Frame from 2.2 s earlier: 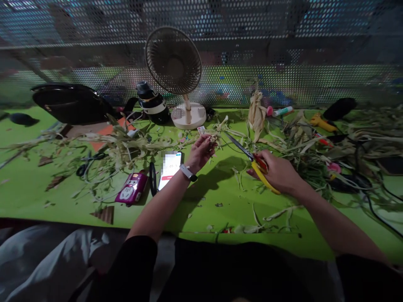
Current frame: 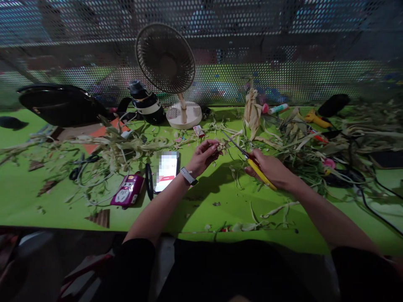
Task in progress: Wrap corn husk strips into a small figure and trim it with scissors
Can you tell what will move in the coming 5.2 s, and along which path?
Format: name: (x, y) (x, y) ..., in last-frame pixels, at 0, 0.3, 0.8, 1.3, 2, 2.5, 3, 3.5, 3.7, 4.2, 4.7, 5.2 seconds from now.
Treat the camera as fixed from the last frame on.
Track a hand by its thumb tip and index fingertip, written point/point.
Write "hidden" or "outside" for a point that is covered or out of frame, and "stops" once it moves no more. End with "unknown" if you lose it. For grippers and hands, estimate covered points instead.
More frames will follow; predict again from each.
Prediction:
scissors with red and yellow handles: (251, 160) (250, 160) (258, 152) (264, 160) (259, 159) (258, 158) (257, 158) (259, 159) (259, 160) (259, 165) (257, 169) (255, 173)
small corn husk figure: (221, 147) (221, 147) (219, 146) (216, 143) (220, 146) (220, 146) (220, 146) (220, 147) (219, 148) (217, 158) (215, 163) (213, 169)
left hand: (218, 147)/(216, 145) (219, 148)/(218, 146) (218, 151)/(216, 144) (214, 149)/(212, 142) (217, 151)/(216, 144) (217, 152)/(216, 144) (217, 151)/(216, 144) (217, 152)/(215, 146) (217, 154)/(214, 144) (211, 158)/(214, 144) (208, 164)/(214, 151) (205, 168)/(213, 157)
right hand: (245, 168)/(248, 161) (245, 167)/(250, 163) (250, 161)/(258, 155) (262, 171)/(267, 158) (254, 171)/(265, 156) (253, 171)/(264, 156) (252, 168)/(264, 156) (256, 172)/(266, 157) (257, 171)/(266, 158) (258, 180)/(264, 163) (260, 190)/(259, 166) (258, 193)/(255, 170)

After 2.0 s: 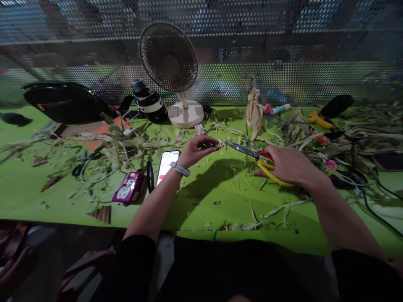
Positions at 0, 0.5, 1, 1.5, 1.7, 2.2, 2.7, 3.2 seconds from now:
scissors with red and yellow handles: (260, 159) (259, 158) (258, 157) (260, 159) (260, 160) (260, 165) (258, 168) (256, 173)
small corn husk figure: (221, 145) (221, 145) (221, 145) (221, 146) (220, 147) (218, 157) (216, 162) (213, 168)
left hand: (218, 150)/(217, 143) (218, 151)/(217, 143) (218, 150)/(217, 143) (218, 151)/(216, 145) (218, 153)/(215, 144) (212, 157)/(215, 144) (209, 163)/(215, 150) (206, 167)/(214, 156)
right hand: (255, 171)/(266, 156) (253, 170)/(265, 156) (253, 167)/(265, 156) (256, 172)/(267, 156) (258, 170)/(267, 158) (258, 180)/(265, 163) (260, 189)/(259, 165) (259, 192)/(255, 170)

